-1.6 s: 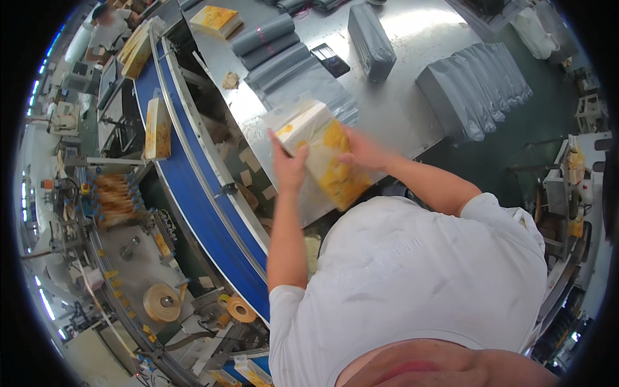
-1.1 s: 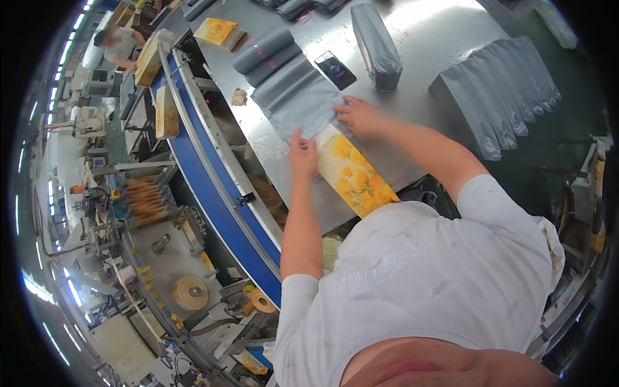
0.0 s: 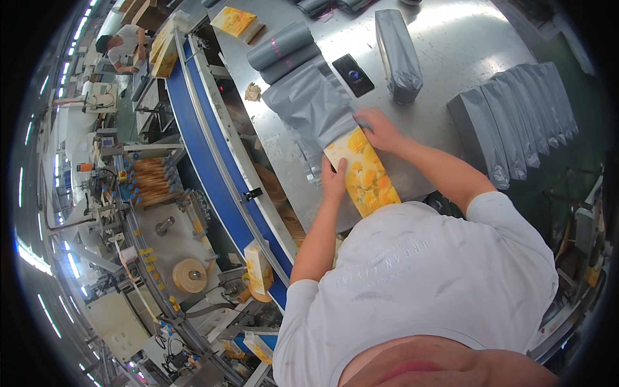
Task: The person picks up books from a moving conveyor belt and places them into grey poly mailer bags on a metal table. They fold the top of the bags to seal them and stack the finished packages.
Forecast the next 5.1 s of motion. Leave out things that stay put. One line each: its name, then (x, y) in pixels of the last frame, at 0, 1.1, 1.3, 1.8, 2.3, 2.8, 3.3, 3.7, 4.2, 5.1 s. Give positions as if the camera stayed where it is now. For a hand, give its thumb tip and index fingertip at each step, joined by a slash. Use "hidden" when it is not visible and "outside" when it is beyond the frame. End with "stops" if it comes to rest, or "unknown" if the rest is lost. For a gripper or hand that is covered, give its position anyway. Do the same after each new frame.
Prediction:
grey poly mailer bag: (311, 108) (331, 136) (328, 133) (335, 140) (327, 139) (324, 119) (318, 127) (430, 151) (459, 137) (459, 137)
left hand: (342, 157)/(335, 151) (340, 202)/(335, 200) (337, 201)/(335, 199) (337, 206)/(338, 201) (334, 202)/(339, 199) (319, 168)/(317, 173) (337, 175)/(319, 156) (361, 212)/(363, 204) (332, 209)/(331, 204) (257, 259)/(242, 257)
right hand: (365, 129)/(357, 121) (355, 211)/(349, 198) (348, 201)/(344, 188) (367, 212)/(368, 210) (402, 184)/(390, 180) (366, 141)/(369, 145) (348, 145)/(347, 135) (453, 193)/(457, 175) (426, 161)/(440, 141) (408, 158)/(415, 139)

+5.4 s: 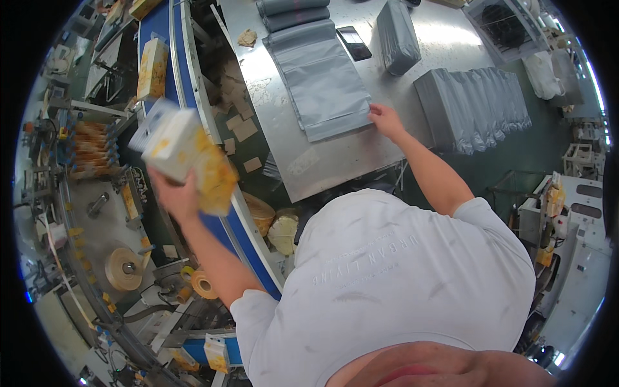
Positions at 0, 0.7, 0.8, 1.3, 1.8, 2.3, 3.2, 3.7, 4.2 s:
yellow floral pack: (191, 160) (339, 157) (344, 160) (349, 158) (338, 148) hidden hidden hidden hidden
grey poly mailer bag: (323, 85) (328, 73) (326, 72) (331, 74) (322, 71) (327, 91) (328, 83) (331, 93) (327, 88)
left hand: (195, 171)/(159, 161) (319, 119)/(299, 99) (317, 130)/(310, 109) (339, 128)/(312, 114) (307, 124)/(302, 121) (322, 155)/(315, 154) (321, 154)/(321, 153) (330, 150)/(329, 157) (322, 150)/(322, 144)
right hand: (370, 116)/(374, 103) (364, 126)/(354, 118) (363, 124)/(350, 115) (371, 127)/(356, 113) (354, 119)/(355, 119) (377, 149)/(376, 147) (329, 154)/(330, 151) (369, 164)/(370, 162) (354, 169)/(355, 166)

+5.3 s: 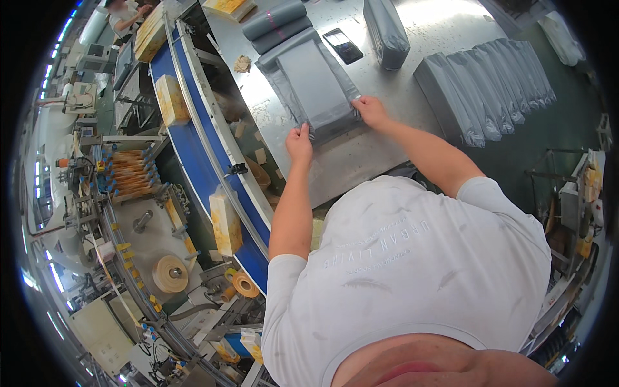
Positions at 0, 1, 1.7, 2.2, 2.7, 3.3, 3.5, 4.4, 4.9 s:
grey poly mailer bag: (314, 85) (434, 110) stops
yellow floral pack: hidden hidden (225, 216) (206, 175) (355, 138) (360, 146) (358, 145) hidden hidden
grey poly mailer bag: hidden (320, 85) (320, 85) (320, 85) (320, 85) (315, 65) (316, 71) (335, 102) (330, 99)
left hand: (308, 129)/(305, 134) (353, 169)/(355, 163) (238, 229)/(217, 223) (209, 180)/(198, 183) (333, 122)/(310, 109) (338, 108)/(322, 97) (330, 117)/(322, 114) (331, 166)/(329, 166) (330, 167)/(330, 166)
right hand: (353, 103)/(356, 107) (418, 152)/(420, 132) (408, 135)/(410, 116) (394, 152)/(395, 139) (357, 126)/(358, 113) (362, 108)/(341, 91) (361, 112)/(345, 99) (386, 152)/(387, 152) (337, 166)/(333, 159)

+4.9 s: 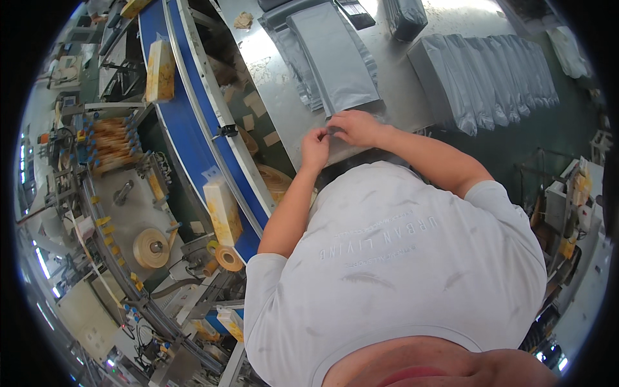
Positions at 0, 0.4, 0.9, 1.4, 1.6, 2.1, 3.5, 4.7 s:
grey poly mailer bag: (334, 63) (339, 67) (338, 66) (338, 69) (341, 72) (328, 59) (424, 90) (424, 90)
left hand: (329, 135)/(329, 133) (333, 136)/(333, 134) (338, 135)/(337, 134) (338, 137)/(338, 136) (329, 147)/(327, 142) (326, 125)/(330, 120) (350, 142)/(351, 135) (231, 233)/(212, 236)
right hand: (338, 133)/(335, 125) (373, 147)/(375, 143) (381, 130)/(381, 128) (392, 132)/(394, 129) (442, 186)/(443, 183) (384, 109)/(377, 107) (388, 133)/(389, 115) (382, 86)/(391, 76)

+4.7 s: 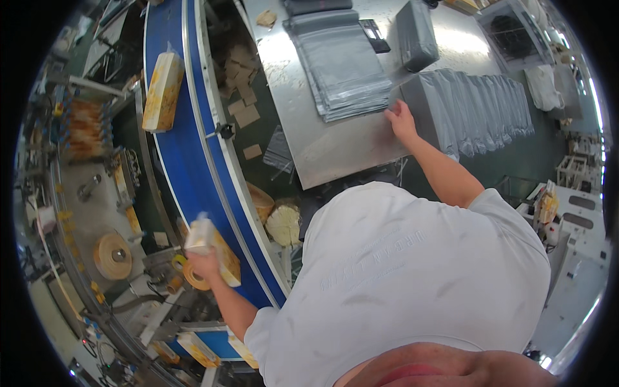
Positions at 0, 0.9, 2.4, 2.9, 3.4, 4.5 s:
yellow floral pack: (213, 250) (343, 138) (353, 130) hidden hidden hidden
grey poly mailer bag: (343, 68) (338, 57) (362, 59) (339, 82) (343, 77) (343, 74)
left hand: (211, 245)/(189, 247) (331, 91)/(304, 74) (335, 96)/(332, 97) (324, 144)/(320, 145) (330, 152)/(329, 156) (331, 141)/(338, 138)
right hand: (387, 110)/(394, 101) (364, 103)/(358, 90) (377, 113)/(376, 111) (382, 142)/(379, 142) (344, 148)/(339, 139) (391, 131)/(380, 125)

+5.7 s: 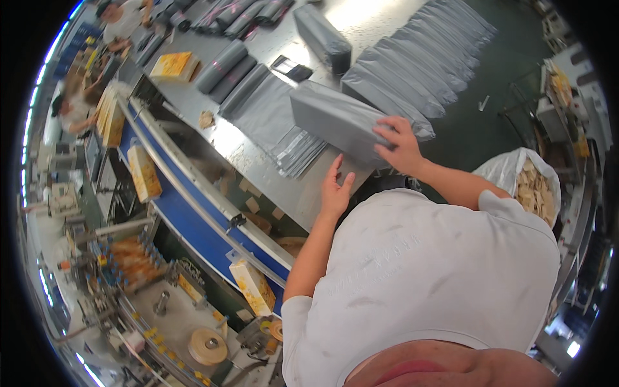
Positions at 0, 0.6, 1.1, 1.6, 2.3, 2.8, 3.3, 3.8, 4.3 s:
grey poly mailer bag: (411, 76) (411, 76) (392, 85) (397, 76) (454, 14) (455, 12) hidden hidden hidden
grey poly mailer bag: (399, 88) (399, 88) (381, 97) (389, 89) (449, 19) (449, 19) hidden hidden hidden
grey poly mailer bag: (385, 103) (385, 103) (366, 114) (379, 111) (446, 27) (446, 29) hidden hidden hidden
grey poly mailer bag: (340, 121) (356, 132) (334, 143) (346, 143) (425, 49) (427, 50) (438, 28) hidden hidden
bunch of filled grey mailers: hidden (421, 73) (400, 84) (410, 75) (474, 5) (474, 6) (452, 13) (452, 13) hidden
left hand: (353, 174)/(335, 152) (365, 138)/(341, 129) (326, 141)/(329, 139) (334, 146)/(335, 136) (434, 33)/(426, 43) (432, 38)/(422, 42) (400, 158)/(397, 157) (373, 221)/(369, 221) (329, 287)/(317, 298)
right hand: (374, 146)/(371, 129) (466, 71)/(467, 71) (451, 69)/(440, 71) (451, 48)/(436, 44) (476, 7)/(469, 11) (481, 7)/(469, 10) (438, 117)/(434, 117) (329, 160)/(318, 162) (330, 198)/(315, 201)

